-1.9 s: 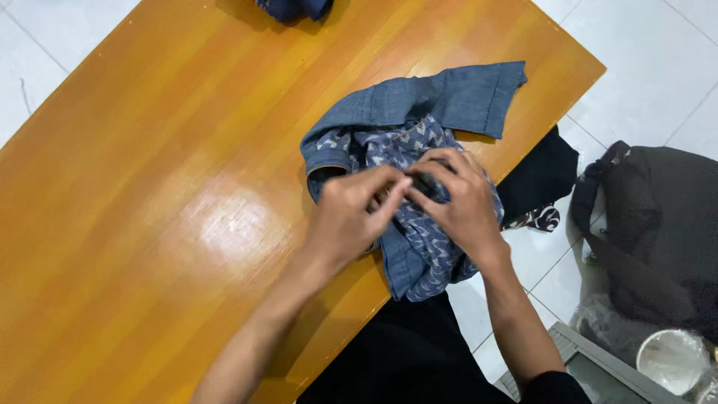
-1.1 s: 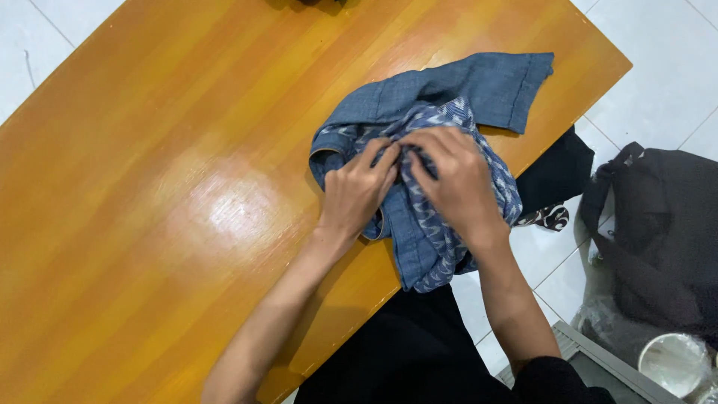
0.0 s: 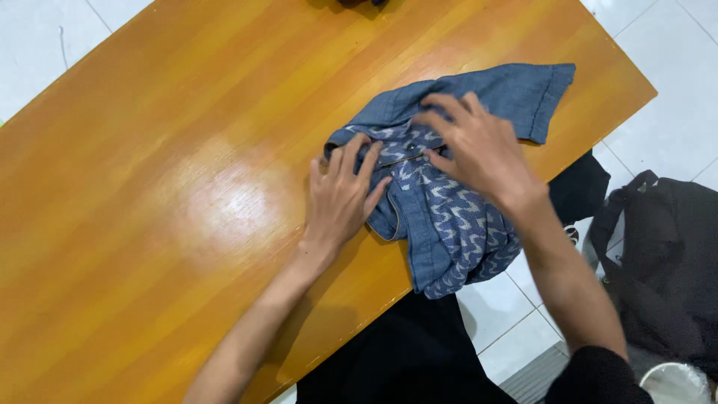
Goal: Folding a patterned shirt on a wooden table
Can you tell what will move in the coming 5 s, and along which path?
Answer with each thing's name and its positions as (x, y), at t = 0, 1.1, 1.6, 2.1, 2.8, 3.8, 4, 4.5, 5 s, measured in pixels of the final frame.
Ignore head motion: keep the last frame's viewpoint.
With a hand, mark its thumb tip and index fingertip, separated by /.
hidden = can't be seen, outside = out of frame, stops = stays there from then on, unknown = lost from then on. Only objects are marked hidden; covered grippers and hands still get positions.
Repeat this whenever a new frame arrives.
blue patterned shirt: (443, 180) (277, 194) (284, 396) outside (144, 270) (123, 281) (114, 277) (155, 247) (154, 231)
left hand: (388, 174)/(377, 145) outside outside/(261, 306) outside (142, 304)/(91, 271) (77, 367)/(31, 342) outside outside (5, 151)/outside
right hand: (430, 152)/(421, 122) outside unknown

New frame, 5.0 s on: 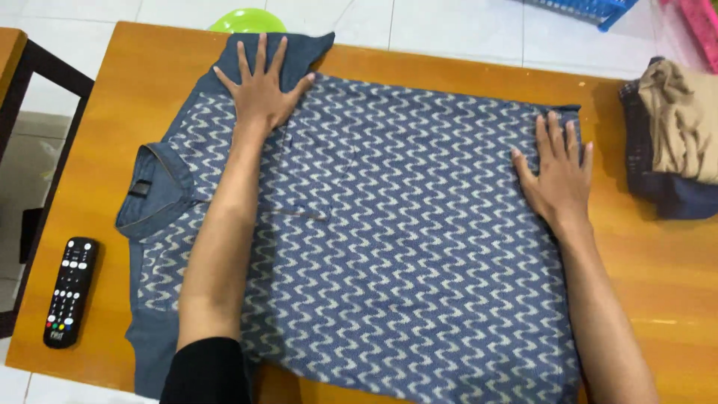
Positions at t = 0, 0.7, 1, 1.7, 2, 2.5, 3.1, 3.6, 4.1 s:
blue patterned shirt: (359, 224) (351, 256) (351, 256) (351, 256) (351, 256) (351, 256) (351, 256) (351, 256) (336, 250)
left hand: (310, 81)/(284, 39) (329, 230)/(312, 183) (325, 230)/(310, 184) (328, 230)/(303, 183) (327, 232)/(303, 184) (331, 230)/(307, 183) (329, 234)/(307, 186) (143, 357)/(111, 361) (162, 403)/(131, 399)
right hand: (514, 152)/(541, 117) (337, 179)/(340, 140) (469, 156)/(483, 121) (322, 152)/(324, 117) (462, 138)/(470, 106) (421, 219)/(432, 181) (520, 294)/(537, 254) (396, 301)/(380, 260) (155, 289)/(133, 249)

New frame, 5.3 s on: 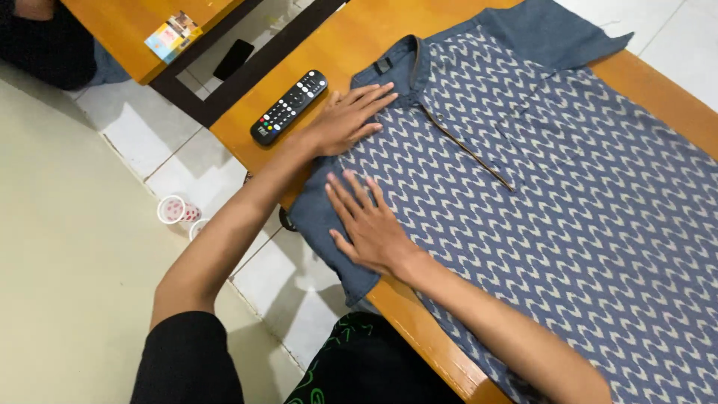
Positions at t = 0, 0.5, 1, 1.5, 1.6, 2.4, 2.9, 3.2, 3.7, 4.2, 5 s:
left hand: (379, 128)/(395, 99) (379, 118)/(395, 100) (381, 119)/(401, 99) (415, 132)/(411, 94) (414, 131)/(410, 94) (525, 187)/(541, 152) (528, 184)/(542, 149) (527, 183)/(539, 149) (522, 183)/(541, 145) (435, 93)/(444, 65) (402, 102)/(408, 90)
right hand: (331, 238)/(324, 192) (311, 221)/(310, 188) (346, 295)/(326, 293) (464, 338)/(446, 299) (505, 358)/(500, 316) (536, 204)/(564, 170) outside (544, 147)/(553, 111) outside (454, 95)/(451, 64) (426, 101)/(427, 90)

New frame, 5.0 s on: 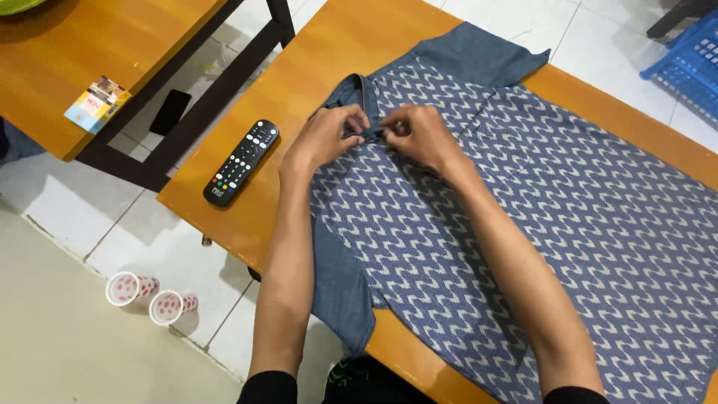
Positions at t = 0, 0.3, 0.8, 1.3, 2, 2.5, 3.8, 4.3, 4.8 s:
blue patterned shirt: (499, 219) (502, 221) (500, 232) (500, 232) (500, 232) (500, 232) (506, 233) (510, 233) (506, 228)
left hand: (360, 142)/(364, 131) (359, 130)/(360, 116) (381, 126)/(394, 108) (386, 126)/(398, 106) (386, 126)/(400, 108) (179, 296)/(203, 307) (275, 315)/(290, 303) (306, 255)/(298, 235) (323, 216)/(317, 205)
right hand: (383, 137)/(381, 127) (373, 149)/(369, 135) (403, 165)/(390, 138) (594, 159)/(610, 136) (673, 319)/(703, 285) outside (319, 353)/(310, 313) (350, 264)/(345, 249) (414, 212)/(414, 204)

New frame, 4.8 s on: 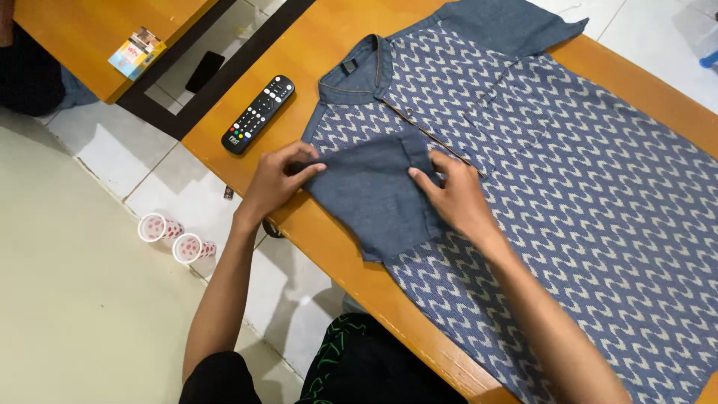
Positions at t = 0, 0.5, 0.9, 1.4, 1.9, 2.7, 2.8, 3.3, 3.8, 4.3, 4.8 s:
left hand: (327, 169)/(322, 159) (329, 158)/(322, 146) (357, 254)/(323, 223) (362, 265)/(355, 250) (337, 221)/(337, 220) (335, 191)/(327, 172) (374, 250)/(377, 221) (389, 255)/(405, 220) (378, 231)/(380, 174) (371, 216)/(368, 157) (490, 121)/(496, 79)
right hand: (413, 172)/(415, 165) (403, 177)/(399, 164) (372, 192)/(379, 178) (357, 281)/(366, 253) (419, 196)/(414, 196) (428, 197)/(449, 155) (422, 195)/(440, 150) (400, 203)/(387, 173) (399, 204)/(392, 167) (406, 199)/(398, 163) (561, 68)/(582, 59)

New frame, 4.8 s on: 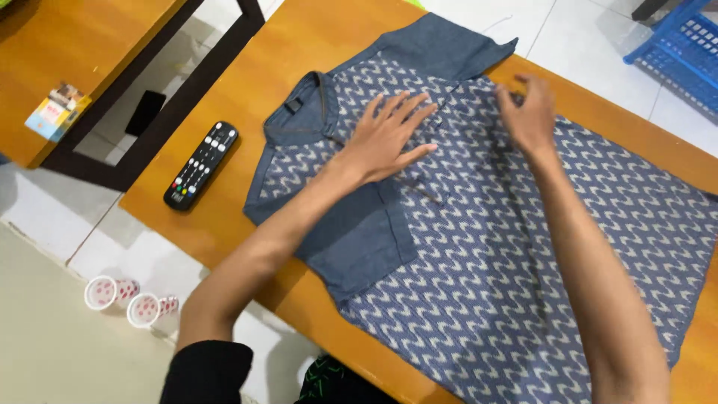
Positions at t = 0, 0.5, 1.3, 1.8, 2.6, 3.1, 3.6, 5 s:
blue patterned shirt: (471, 230) (463, 204) (466, 162) (467, 204) (470, 195) (470, 202) (471, 198) (474, 212)
left hand: (434, 149)/(435, 107) (442, 128)/(439, 83) (427, 96)/(430, 82) (387, 54)/(371, 34) (416, 67)/(418, 42) (457, 159)/(475, 124) (457, 134)/(462, 117) (480, 131)/(486, 115)
right hand: (495, 88)/(512, 78) (465, 36)/(490, 47) (459, 18)/outside (451, 137)/(431, 120) (488, 90)/(468, 65) (484, 79)/(487, 64) (453, 82)/(450, 58) (482, 87)/(486, 73)

